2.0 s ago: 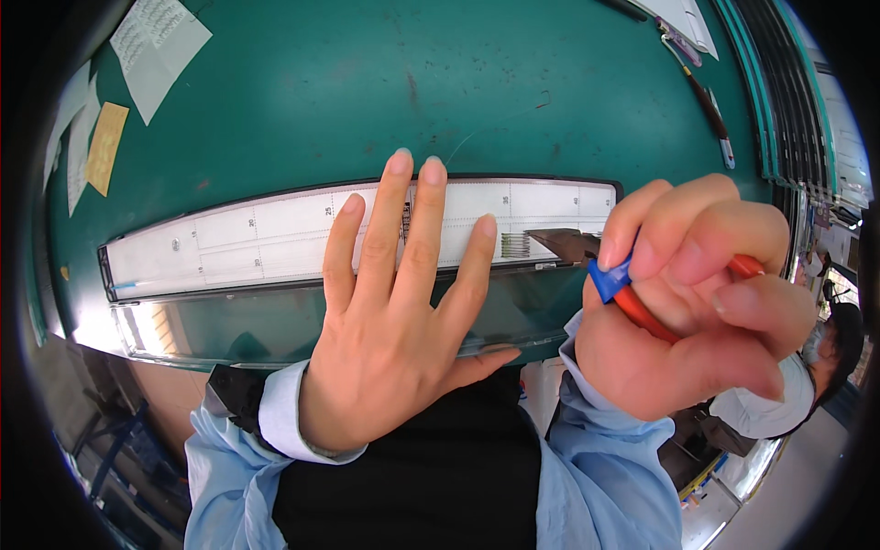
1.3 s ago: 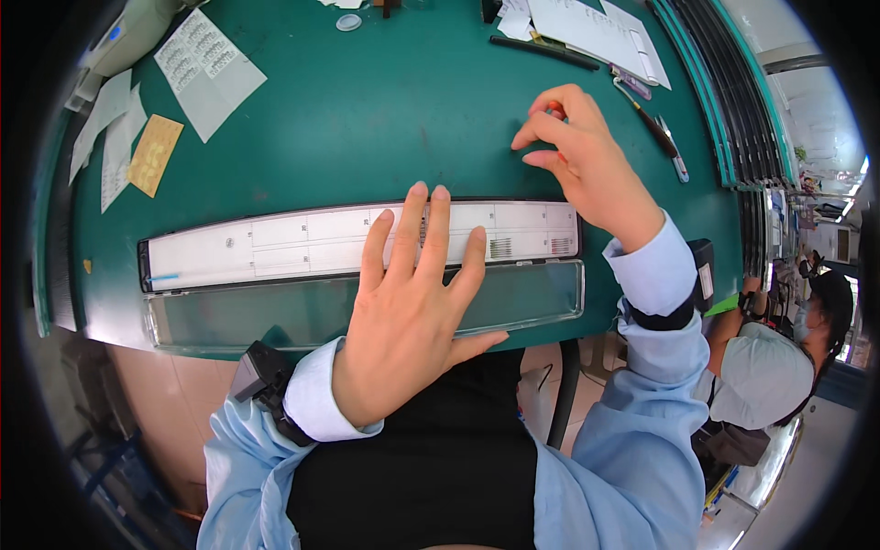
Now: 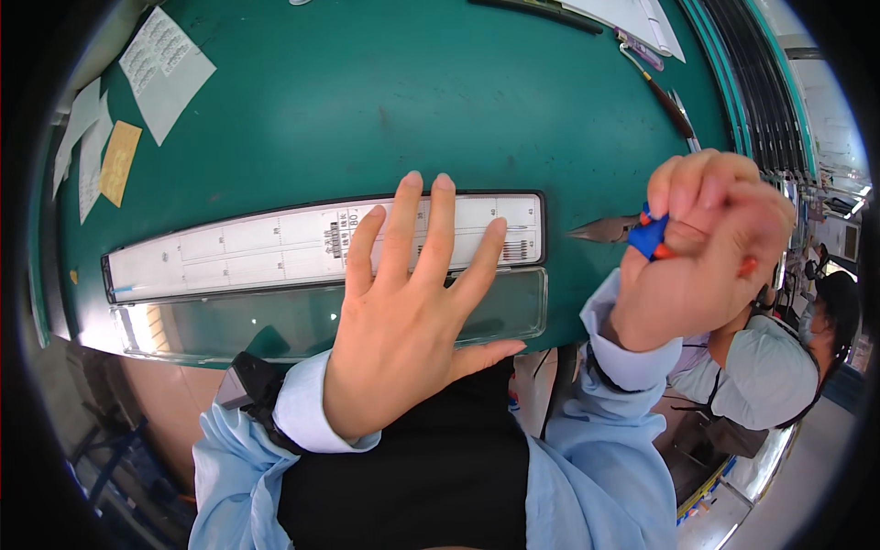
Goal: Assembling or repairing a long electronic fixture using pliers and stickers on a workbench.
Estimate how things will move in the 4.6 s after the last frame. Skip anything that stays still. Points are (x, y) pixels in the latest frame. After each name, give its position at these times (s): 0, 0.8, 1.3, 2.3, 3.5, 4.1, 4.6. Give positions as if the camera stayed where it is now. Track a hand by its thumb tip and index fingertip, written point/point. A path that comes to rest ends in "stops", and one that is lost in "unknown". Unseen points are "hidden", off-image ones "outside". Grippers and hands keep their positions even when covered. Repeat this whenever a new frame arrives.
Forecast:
needle-nose pliers with orange and blue handles: (646, 234) (607, 264) (599, 269) (596, 265) (600, 268) (599, 263) (605, 259)
right hand: (704, 189)/(686, 166) (751, 361)/(695, 235) (743, 370)/(692, 231) (748, 359)/(682, 241) (748, 367)/(688, 248) (749, 352)/(683, 238) (762, 336)/(687, 224)

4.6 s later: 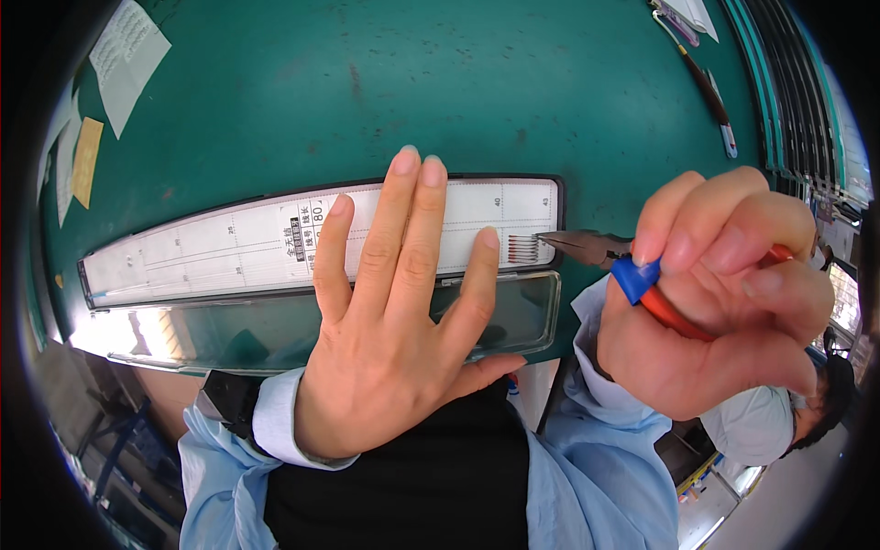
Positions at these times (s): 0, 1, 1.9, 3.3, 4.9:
needle-nose pliers with orange and blue handles: (634, 272) hidden (705, 255) stops
right hand: (798, 418)/(766, 281) (653, 204)/(699, 174) (723, 299)/(735, 289) (728, 295)/(731, 298) unknown

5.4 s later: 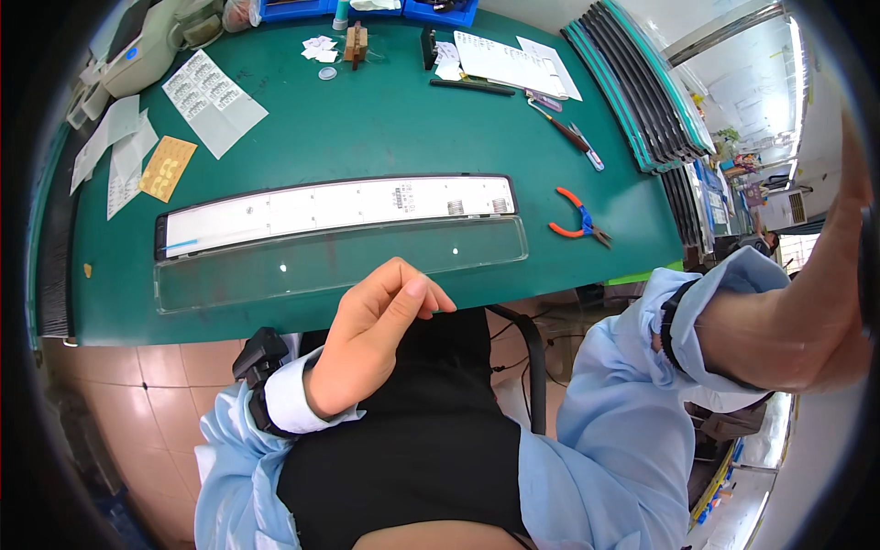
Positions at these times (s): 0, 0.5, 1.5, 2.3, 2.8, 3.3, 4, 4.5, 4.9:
left hand: (414, 283)/(441, 301) (441, 344)/(436, 375) (329, 271)/(341, 284) (226, 305)/(218, 304) (229, 298)/(217, 297) (228, 298)/(213, 282) (229, 302)/(213, 285) (184, 312)/(194, 275) (144, 303)/(157, 279)

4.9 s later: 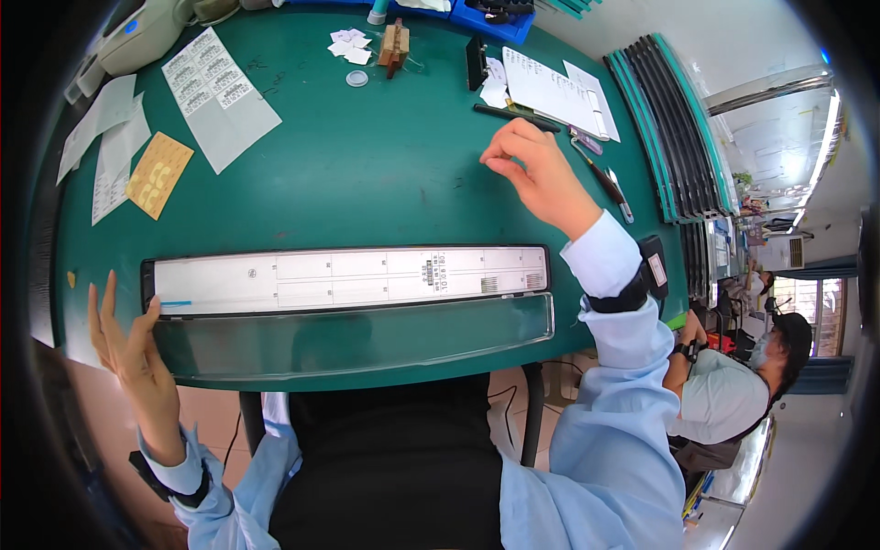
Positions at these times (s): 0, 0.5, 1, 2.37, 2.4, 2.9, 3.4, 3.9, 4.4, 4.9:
needle-nose pliers with orange and blue handles: (612, 281) (612, 281) (612, 281) (625, 257) (617, 255) (533, 248) (534, 262) stops
left hand: (135, 329)/(149, 303) (135, 331)/(147, 308) (155, 328)/(163, 295) (466, 362)/(459, 268) (467, 362)/(460, 268) (467, 369)/(463, 271) (469, 373)/(470, 280) (465, 377)/(471, 285) (466, 376)/(465, 281) (467, 374)/(464, 278)
right hand: (494, 167)/(496, 168) (456, 186)/(462, 185) (512, 235)/(515, 229) (654, 254)/(684, 206) (665, 252)/(684, 209) (649, 317)/(605, 217) (653, 320)/(612, 236) (645, 319)/(601, 235) (646, 314)/(598, 235) (651, 315)/(603, 235)

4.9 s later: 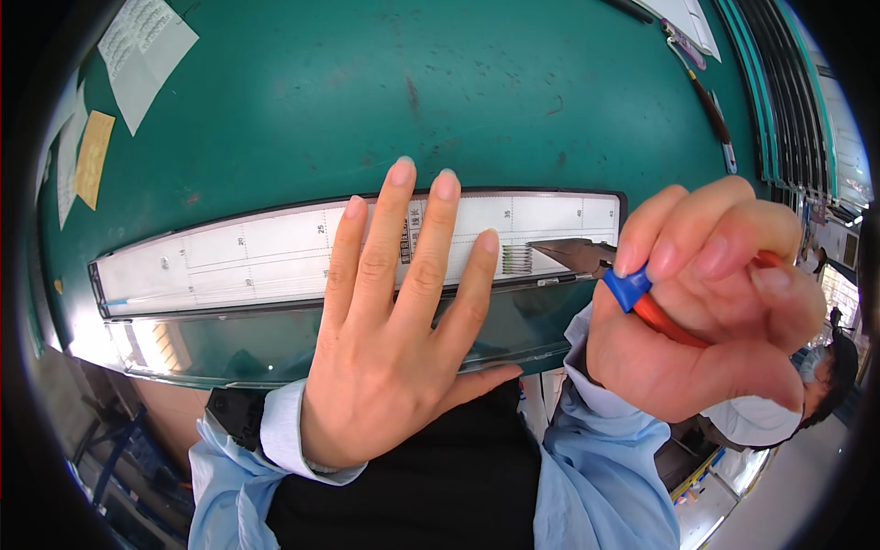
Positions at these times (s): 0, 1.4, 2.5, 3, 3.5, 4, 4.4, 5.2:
needle-nose pliers with orange and blue handles: (626, 285) hidden hidden (623, 284) (734, 240) (590, 111) (654, 196) (701, 266)
long black case with white insert and clear lid: (355, 272) (355, 272) (355, 272) (355, 272) (355, 272) (355, 272) (314, 270) (327, 285)
left hand: (487, 371)/(493, 240) (484, 372)/(492, 243) (487, 373)/(506, 246) (486, 370)/(491, 237) (492, 364)/(484, 233) (496, 351)/(464, 233) (454, 367)/(444, 263) (506, 362)/(521, 242)

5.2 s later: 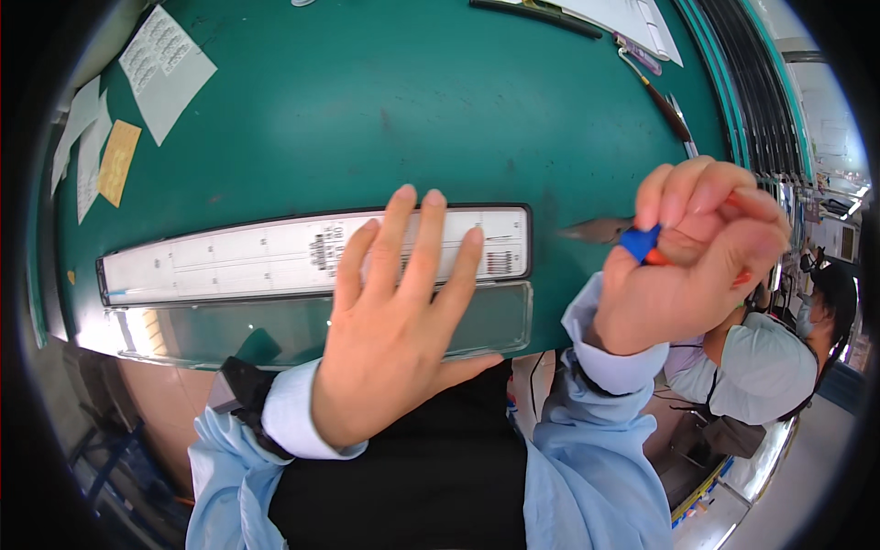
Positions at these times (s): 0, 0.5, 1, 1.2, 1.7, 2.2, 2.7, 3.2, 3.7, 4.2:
needle-nose pliers with orange and blue handles: (638, 241) (576, 266) (578, 282) (579, 285) (579, 275) (573, 276) (667, 266) (635, 241) stops
left hand: (476, 356)/(477, 240) (469, 367)/(477, 252) (475, 366)/(482, 259) (475, 367)/(482, 259) (471, 367)/(469, 249) (478, 362)/(471, 250) (441, 385)/(444, 310) (361, 363)/(416, 330) (382, 318)/(420, 296) (381, 329)/(448, 308)
right hand: (756, 255)/(726, 170) (729, 377)/(704, 221) (724, 394)/(706, 236) (725, 400)/(712, 243) (732, 385)/(705, 232) (719, 390)/(694, 235) (680, 323)/(708, 227) (698, 259)/(715, 247) (714, 305)/(720, 297) (716, 302)/(718, 304)

